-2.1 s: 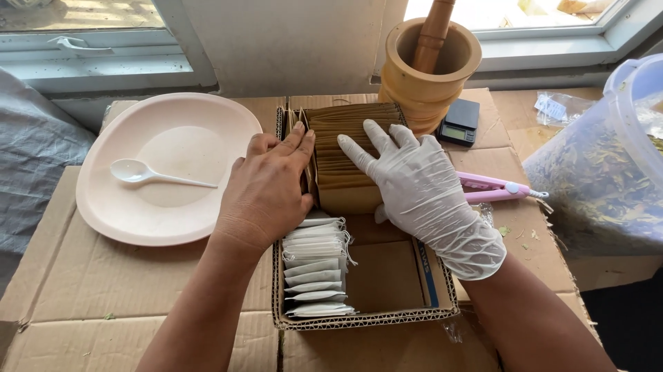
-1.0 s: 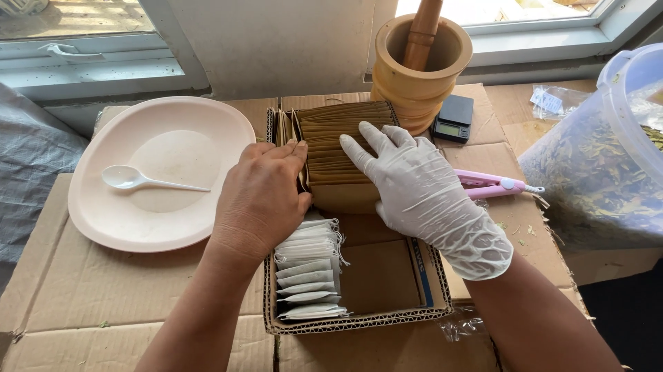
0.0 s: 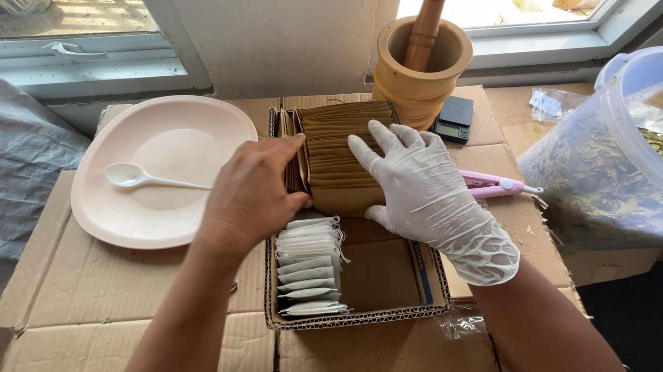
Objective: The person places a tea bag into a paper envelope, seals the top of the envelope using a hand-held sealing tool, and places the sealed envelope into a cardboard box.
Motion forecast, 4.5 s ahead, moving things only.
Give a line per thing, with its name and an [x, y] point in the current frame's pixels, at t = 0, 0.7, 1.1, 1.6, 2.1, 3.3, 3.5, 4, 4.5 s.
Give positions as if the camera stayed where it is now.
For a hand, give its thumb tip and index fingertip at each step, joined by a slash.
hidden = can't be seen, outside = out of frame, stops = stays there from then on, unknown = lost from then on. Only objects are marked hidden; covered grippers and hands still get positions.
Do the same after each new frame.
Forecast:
left hand: [307, 200]/[300, 132] [306, 191]/[297, 178] [307, 194]/[296, 191] [308, 200]/[302, 149] [320, 206]/[314, 153] [332, 204]/[332, 149] [325, 202]/[327, 143] [322, 198]/[325, 141] [318, 192]/[318, 135]
right hand: [369, 214]/[354, 138] [369, 203]/[349, 141] [370, 201]/[350, 141] [366, 209]/[349, 140] [369, 210]/[355, 138] [379, 194]/[384, 108] [391, 190]/[371, 119] [397, 177]/[374, 125] [391, 187]/[373, 149]

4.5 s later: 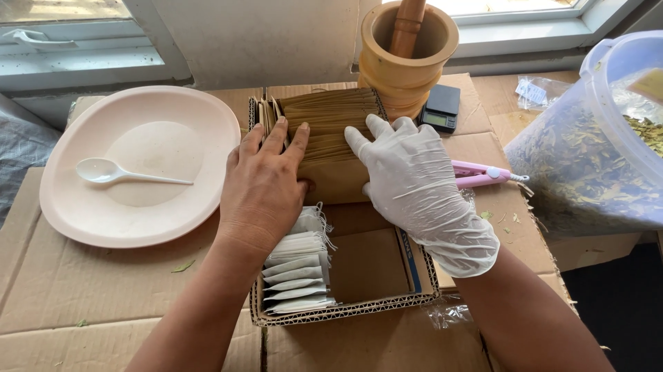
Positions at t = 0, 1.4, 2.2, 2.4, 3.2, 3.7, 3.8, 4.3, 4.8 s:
white tea bag: hidden hidden hidden hidden hidden [300, 225] [299, 223] [293, 207] [343, 205]
left hand: [304, 184]/[303, 125] [324, 179]/[321, 141] [314, 188]/[312, 172] [313, 186]/[308, 168] [346, 230]/[339, 161] [270, 219]/[281, 224] [257, 209]/[280, 223] [252, 201]/[270, 219] [324, 189]/[329, 177]
right hand: [379, 177]/[360, 138] [365, 187]/[363, 135] [366, 189]/[364, 137] [364, 189]/[362, 134] [361, 209]/[346, 149] [333, 217]/[290, 180] [332, 217]/[288, 172] [324, 216]/[292, 163] [338, 191]/[321, 138]

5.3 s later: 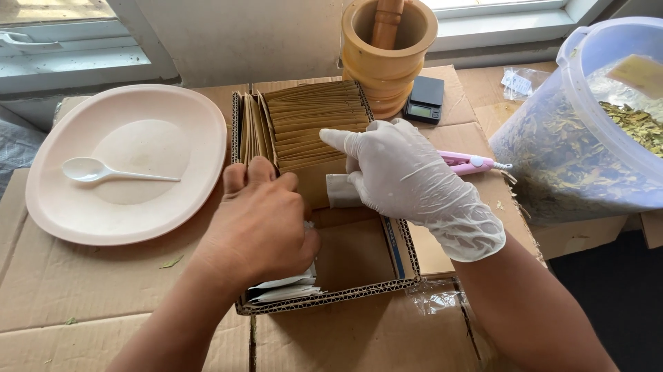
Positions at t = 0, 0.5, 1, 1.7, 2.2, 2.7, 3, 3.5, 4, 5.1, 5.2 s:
left hand: [307, 230]/[285, 234] [332, 212]/[336, 173] [325, 216]/[323, 177] [329, 220]/[322, 152] [339, 229]/[315, 144] [340, 234]/[319, 147] [340, 232]/[317, 144] [337, 233]/[316, 146] [355, 218]/[350, 151] [459, 217]/[425, 100] [456, 222]/[412, 100]
right hand: [358, 169]/[321, 136] [351, 169]/[317, 135] [350, 173]/[339, 106] [344, 189]/[329, 115] [343, 198]/[330, 123] [343, 196]/[333, 121] [343, 197]/[343, 120] [345, 196]/[343, 120] [349, 183]/[355, 136] [417, 154]/[433, 89] [402, 159]/[425, 92]

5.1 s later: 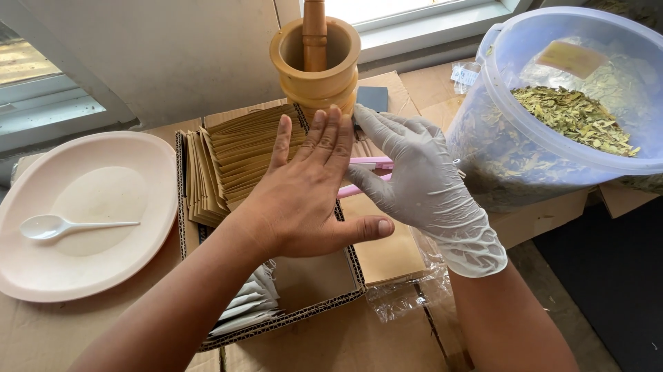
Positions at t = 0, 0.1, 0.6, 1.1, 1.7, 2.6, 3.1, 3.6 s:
left hand: [392, 225]/[349, 116] [390, 230]/[337, 118] [321, 247]/[248, 159] [289, 283]/[210, 195] [304, 273]/[237, 209] stops
right hand: [350, 169]/[353, 106] [335, 176]/[347, 109] [288, 240]/[277, 172] [246, 276]/[224, 203] [271, 245]/[251, 196] stops

